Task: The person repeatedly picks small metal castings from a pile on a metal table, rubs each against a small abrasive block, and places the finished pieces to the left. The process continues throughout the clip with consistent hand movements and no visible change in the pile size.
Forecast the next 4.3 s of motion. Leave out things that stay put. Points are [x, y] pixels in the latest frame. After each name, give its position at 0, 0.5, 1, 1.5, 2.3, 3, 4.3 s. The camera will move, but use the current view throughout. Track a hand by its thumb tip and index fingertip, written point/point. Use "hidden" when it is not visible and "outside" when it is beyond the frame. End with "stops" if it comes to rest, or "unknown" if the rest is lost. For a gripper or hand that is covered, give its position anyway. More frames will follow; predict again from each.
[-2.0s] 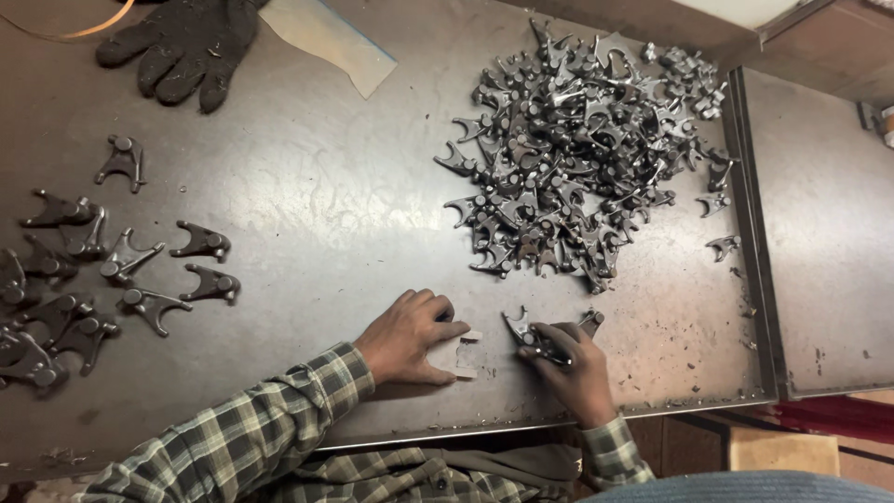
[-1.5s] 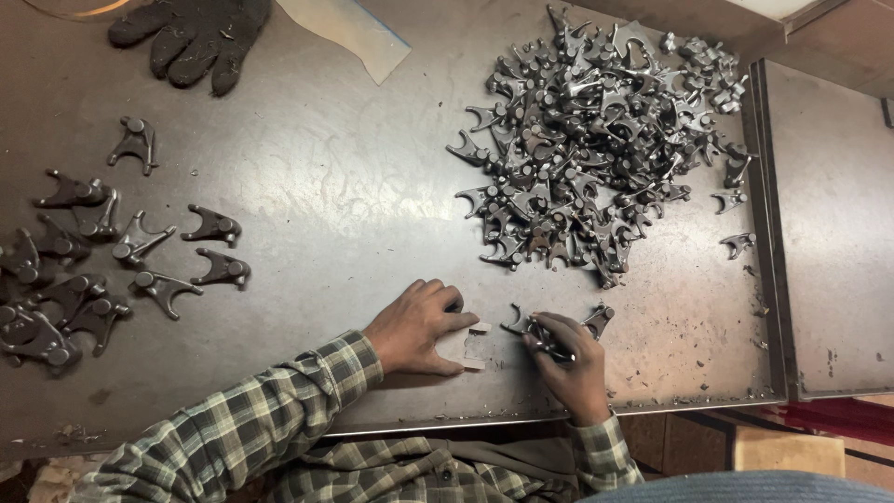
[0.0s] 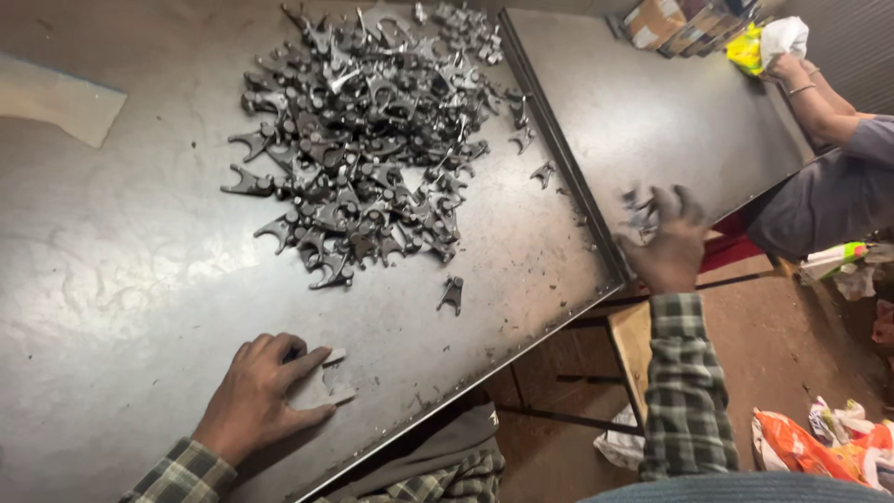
small forked metal casting: [640, 217] [693, 124] hidden hidden hidden hidden hidden
small forked metal casting: [451, 293] [456, 295] [372, 361] [403, 367] hidden hidden hidden
right hand: [616, 229]/[655, 189] [458, 299]/[450, 282] [385, 370]/[377, 344] [419, 375]/[406, 353] [388, 213]/[393, 181] [420, 326]/[427, 297] [419, 323]/[422, 295]

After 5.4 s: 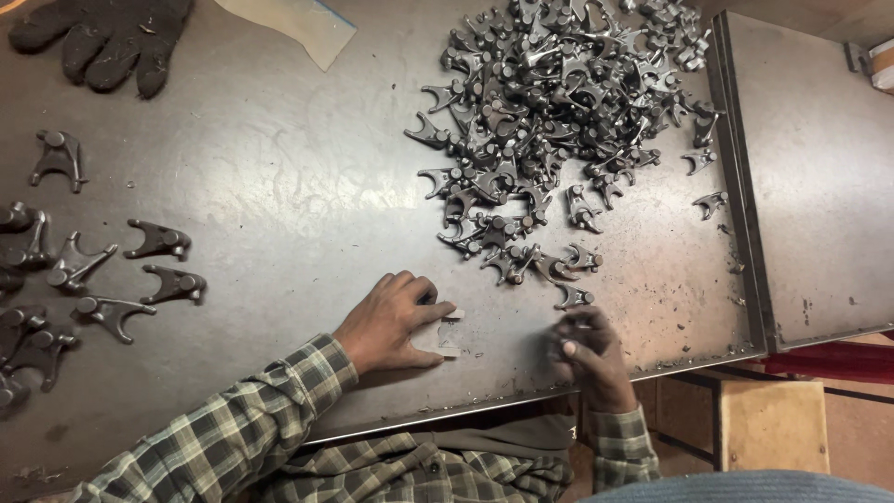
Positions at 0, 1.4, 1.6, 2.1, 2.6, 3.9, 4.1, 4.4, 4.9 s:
small forked metal casting: [563, 347] [768, 294] [879, 270] hidden hidden hidden hidden hidden hidden
small forked metal casting: [574, 296] [772, 301] [888, 234] hidden hidden hidden hidden hidden hidden
small forked metal casting: hidden hidden hidden [533, 295] [481, 332] hidden hidden hidden hidden
small forked metal casting: [501, 264] [501, 264] [501, 264] [501, 264] [501, 264] [463, 331] [476, 333] [574, 291] [562, 286]
small forked metal casting: [552, 267] [552, 267] [552, 267] [552, 267] [552, 267] [552, 267] [552, 267] [552, 267] [539, 291]
right hand: [561, 341]/[566, 320] [736, 296]/[773, 277] [710, 274]/[751, 258] [522, 297]/[535, 292] [489, 343]/[495, 320] [473, 346]/[478, 320] [485, 348]/[489, 321] [542, 284]/[556, 277] [531, 290]/[538, 274]

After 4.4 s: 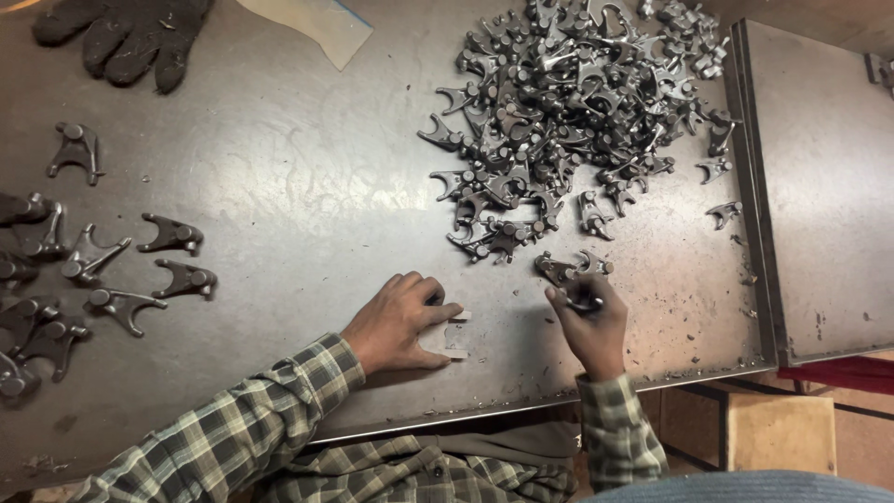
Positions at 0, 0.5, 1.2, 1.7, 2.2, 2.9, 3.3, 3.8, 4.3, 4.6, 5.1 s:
small forked metal casting: [584, 299] [572, 293] [596, 330] hidden hidden hidden hidden hidden hidden hidden hidden
small forked metal casting: [556, 270] [549, 297] [544, 324] [521, 337] [468, 336] [573, 371] hidden hidden hidden hidden hidden
small forked metal casting: hidden hidden [546, 345] hidden hidden [526, 354] [497, 344] [526, 339] [623, 283] [577, 317] [495, 348]
small forked metal casting: [594, 264] [594, 264] [594, 264] [594, 264] [594, 264] [594, 264] [594, 264] [594, 264] [594, 269] [545, 304] [470, 337]
right hand: [552, 290]/[566, 284] [541, 296]/[548, 280] [561, 312]/[573, 296] [525, 346]/[524, 316] [497, 359]/[482, 324] [542, 369]/[550, 355] [503, 355]/[505, 333] [511, 355]/[516, 314] [604, 279]/[609, 257] [551, 314]/[564, 296] [486, 350]/[490, 324]

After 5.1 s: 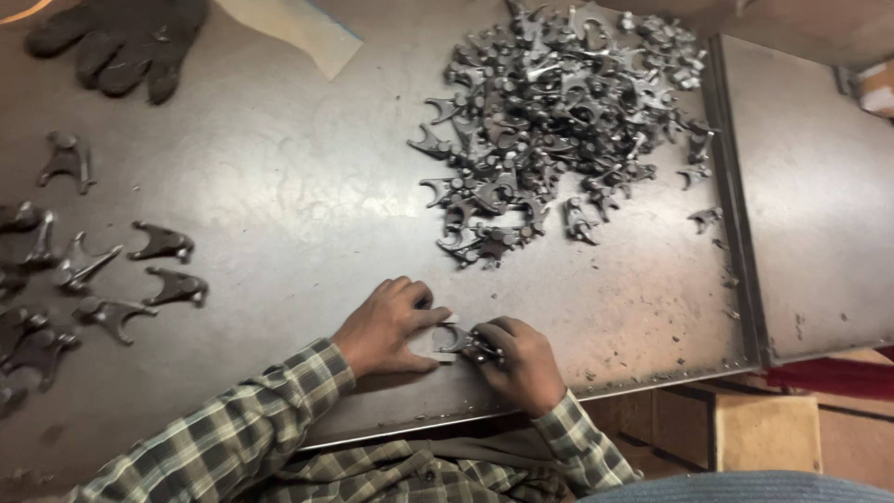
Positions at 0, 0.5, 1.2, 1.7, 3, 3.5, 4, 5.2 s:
small forked metal casting: [485, 351] [780, 312] hidden hidden hidden hidden hidden hidden
small forked metal casting: [460, 341] [778, 300] hidden hidden hidden hidden hidden hidden
small forked metal casting: hidden hidden hidden hidden [528, 291] [528, 291] [530, 295] [456, 342]
left hand: [433, 367]/[444, 315] [429, 369]/[451, 316] [454, 377]/[471, 314] [438, 373]/[459, 314] [429, 369]/[445, 315] stops
right hand: [475, 353]/[479, 327] [730, 321]/[779, 285] [424, 239]/[469, 174] [475, 278]/[484, 249] [473, 360]/[477, 333] [481, 353]/[484, 331] [536, 310]/[534, 282] [470, 356]/[471, 328]

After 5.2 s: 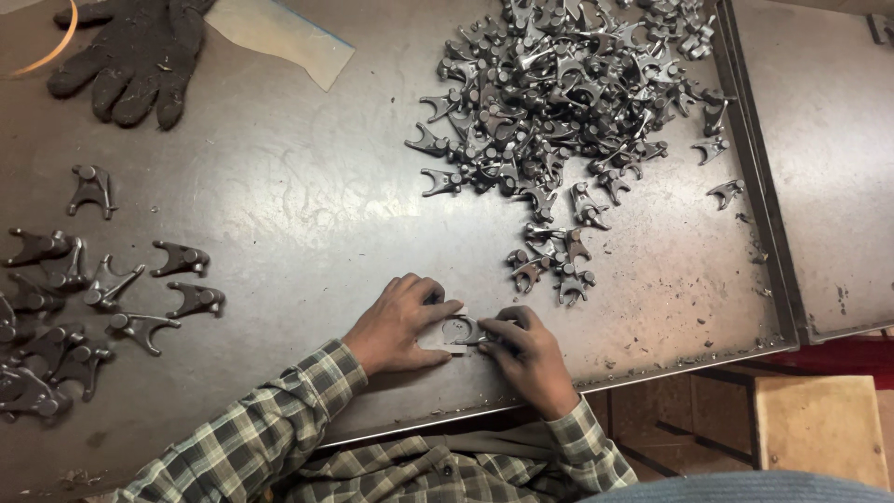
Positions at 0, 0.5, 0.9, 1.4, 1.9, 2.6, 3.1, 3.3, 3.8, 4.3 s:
small forked metal casting: [468, 333] [607, 325] hidden hidden hidden hidden hidden hidden hidden hidden
small forked metal casting: [562, 263] [562, 263] [572, 269] [523, 321] [471, 330] [621, 298] hidden hidden hidden hidden
small forked metal casting: [574, 285] [574, 285] [574, 285] [574, 285] [574, 285] [578, 278] [502, 325] [465, 330] [577, 320] hidden
small forked metal casting: hidden hidden hidden [520, 259] [520, 259] [520, 259] [520, 259] [520, 259] [520, 259] [529, 275]
right hand: [484, 347]/[483, 318] [573, 320]/[582, 315] [554, 281]/[579, 261] [541, 323]/[545, 299] [487, 338]/[488, 316] [592, 291]/[602, 277] [509, 337]/[515, 314] [480, 340]/[484, 318] [591, 329]/[579, 294] [556, 285]/[547, 255]

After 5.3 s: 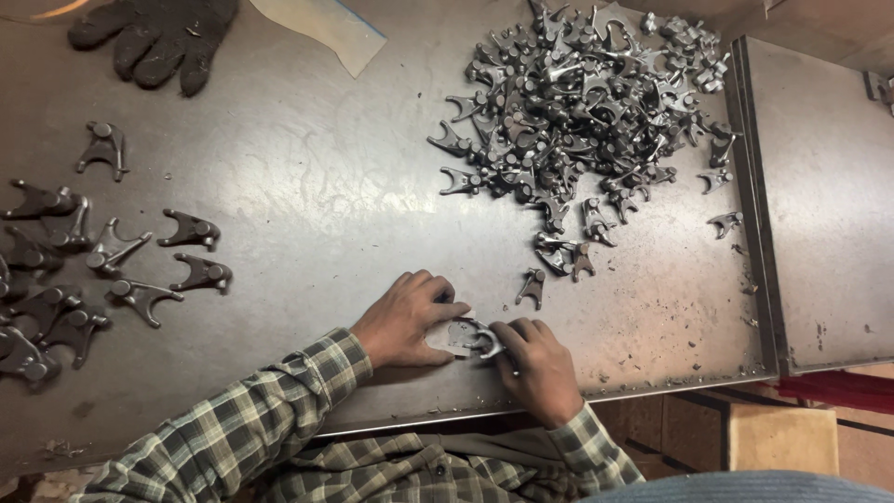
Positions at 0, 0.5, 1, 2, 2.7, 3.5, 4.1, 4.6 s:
small forked metal casting: [486, 341] [586, 345] outside hidden hidden hidden hidden hidden
small forked metal casting: [531, 288] [531, 288] [531, 288] [471, 334] hidden hidden hidden hidden
small forked metal casting: [553, 254] [553, 254] [553, 254] [553, 254] [522, 310] [589, 314] hidden hidden
small forked metal casting: hidden hidden hidden [554, 256] [554, 256] [554, 256] [554, 256] [496, 323]
right hand: [500, 353]/[493, 322] [602, 343]/[584, 323] [629, 305]/[616, 285] [483, 352]/[487, 324] [521, 320]/[530, 298] [548, 310]/[559, 296] [558, 295]/[551, 268] [508, 336]/[512, 314]

